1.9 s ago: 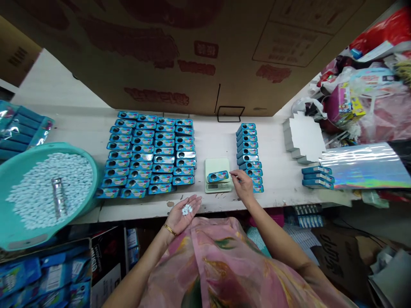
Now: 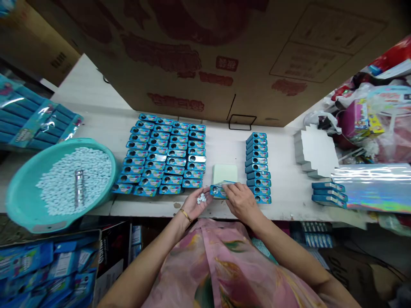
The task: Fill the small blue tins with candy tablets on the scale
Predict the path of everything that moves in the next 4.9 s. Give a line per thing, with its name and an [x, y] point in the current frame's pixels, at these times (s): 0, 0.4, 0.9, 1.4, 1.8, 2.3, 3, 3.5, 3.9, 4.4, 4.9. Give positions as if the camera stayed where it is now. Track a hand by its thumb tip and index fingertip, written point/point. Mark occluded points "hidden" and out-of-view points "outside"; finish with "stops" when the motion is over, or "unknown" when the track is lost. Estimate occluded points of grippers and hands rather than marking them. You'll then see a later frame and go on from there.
small blue tin: [222, 191] [225, 189] [226, 172] [213, 130] stops
small blue tin: [263, 199] [263, 199] [263, 199] [263, 199] [263, 199] [251, 199] [229, 180] [229, 180] [229, 180] [229, 180] [221, 182]
handful of white candy tablets: [202, 198] [206, 196] [207, 185] [191, 195] [186, 202] [190, 205] [191, 214] [191, 211] [193, 207] [204, 201] [202, 195]
left hand: [204, 188]/[208, 188] [207, 186]/[212, 186] [209, 174]/[213, 176] [193, 186]/[195, 184] [189, 195]/[192, 191] [194, 197]/[198, 195] [193, 204]/[198, 201] [193, 202]/[198, 198] [195, 198]/[201, 196] [205, 190]/[211, 189] [202, 186]/[208, 185]
right hand: [226, 197]/[221, 186] [229, 194]/[224, 184] [230, 177]/[224, 168] [219, 132]/[217, 125] [257, 172]/[255, 167] [251, 201]/[247, 199] [206, 223]/[206, 221] [243, 190]/[243, 180] [239, 189]/[240, 176] [220, 202]/[217, 189] [232, 186]/[227, 177]

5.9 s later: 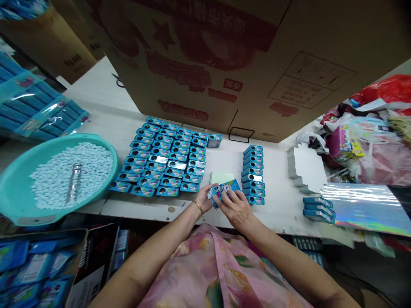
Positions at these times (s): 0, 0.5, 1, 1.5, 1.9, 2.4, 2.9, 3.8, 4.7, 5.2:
handful of white candy tablets: [211, 194] [212, 192] [199, 208] [195, 208] [193, 207] [200, 203] [205, 196] [198, 201] [203, 221] [205, 214]
left hand: [215, 185]/[219, 185] [215, 184]/[218, 184] [200, 199]/[204, 198] [194, 200]/[199, 197] [192, 199]/[198, 196] [200, 194]/[205, 193] [207, 188]/[209, 187] [200, 193]/[203, 191] [206, 215]/[211, 212] [208, 208]/[212, 207]
right hand: [223, 203]/[213, 195] [233, 197]/[227, 186] [231, 192]/[233, 184] [235, 199]/[241, 185] [232, 197]/[237, 185] [230, 194]/[228, 186] [232, 197]/[227, 187] [232, 191]/[233, 182] [211, 221]/[209, 218] [221, 202]/[217, 199]

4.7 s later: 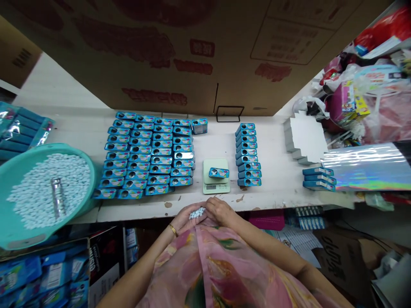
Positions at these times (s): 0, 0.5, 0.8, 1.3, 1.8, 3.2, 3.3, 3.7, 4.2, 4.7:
small blue tin: [219, 173] [219, 173] [219, 173] [218, 173] [216, 171] [200, 133] stops
small blue tin: [250, 181] [250, 181] [250, 181] [250, 181] [250, 181] [216, 176] stops
handful of white candy tablets: [197, 213] [197, 206] [191, 206] [175, 209] [176, 204] [182, 212] [180, 214] [179, 219] [183, 218] [195, 196]
left hand: [200, 207]/[205, 203] [200, 200]/[204, 198] [192, 199]/[196, 196] [176, 202]/[179, 197] [177, 199]/[181, 193] [184, 206]/[187, 201] [182, 207]/[186, 201] [182, 207]/[184, 207] [188, 207]/[190, 205] [196, 188]/[200, 185]
right hand: [205, 212]/[204, 209] [211, 193]/[207, 190] [227, 174]/[224, 169] [222, 180]/[224, 164] [220, 175]/[219, 166] [223, 180]/[218, 180] [215, 178]/[212, 178] [185, 219]/[180, 215] [191, 217]/[188, 214] [212, 177]/[209, 177]

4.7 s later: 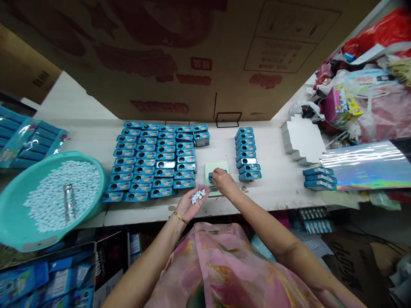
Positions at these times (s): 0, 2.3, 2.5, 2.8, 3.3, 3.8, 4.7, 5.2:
small blue tin: [218, 176] [218, 176] [218, 176] [218, 176] [218, 176] [218, 176] [211, 154] [203, 145]
handful of white candy tablets: [198, 197] [190, 217] [191, 216] [193, 212] [188, 208] [184, 213] stops
left hand: [198, 189]/[202, 186] [194, 205]/[201, 205] [195, 205]/[200, 205] [197, 201]/[199, 202] [188, 201]/[194, 198] [186, 209]/[190, 200] [186, 205]/[190, 197] [188, 202]/[191, 197]
right hand: [213, 178]/[210, 178] [197, 217]/[193, 214] [197, 217]/[194, 214] [199, 211]/[196, 210] [229, 175]/[225, 174] [232, 178]/[231, 171] [213, 156]/[210, 149] [246, 170]/[243, 167]

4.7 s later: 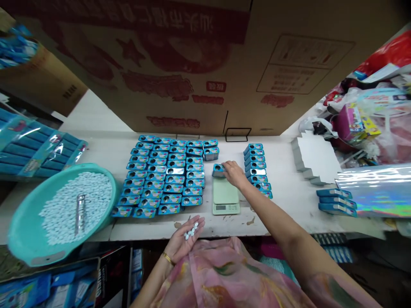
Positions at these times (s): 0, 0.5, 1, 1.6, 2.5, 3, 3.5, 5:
small blue tin: [221, 170] [213, 159] stops
small blue tin: [265, 195] [258, 194] [255, 201] [240, 200] stops
handful of white candy tablets: [191, 231] [191, 233] [200, 231] [211, 229] [210, 240] hidden hidden [219, 238]
pale green digital scale: [225, 195] [225, 195] [231, 196] [235, 198] stops
left hand: [195, 226]/[198, 216] [197, 222]/[199, 216] [223, 202]/[225, 197] [210, 217]/[215, 217] [214, 228]/[215, 230] [225, 230]/[230, 234] unknown
right hand: [223, 173]/[220, 165] [258, 191]/[254, 186] [261, 204]/[257, 203] [227, 219]/[221, 215] [214, 240]/[211, 238] [227, 245]/[225, 244] [235, 239]/[231, 238] [259, 202]/[253, 198]

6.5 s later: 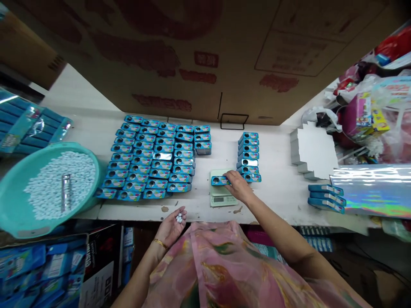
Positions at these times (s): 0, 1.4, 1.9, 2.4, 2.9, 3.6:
small blue tin: [221, 181] [202, 153] stops
small blue tin: [252, 178] [241, 180] [228, 184] stops
left hand: [180, 212]/[183, 208] [185, 213]/[187, 210] [184, 220]/[186, 209] [190, 217]/[189, 211] [224, 191]/[230, 191] [204, 182]/[205, 180]
right hand: [225, 183]/[222, 174] [244, 185]/[240, 186] [240, 188]/[238, 183] [244, 190]/[242, 182] [249, 199]/[245, 194] [251, 198]/[248, 192]

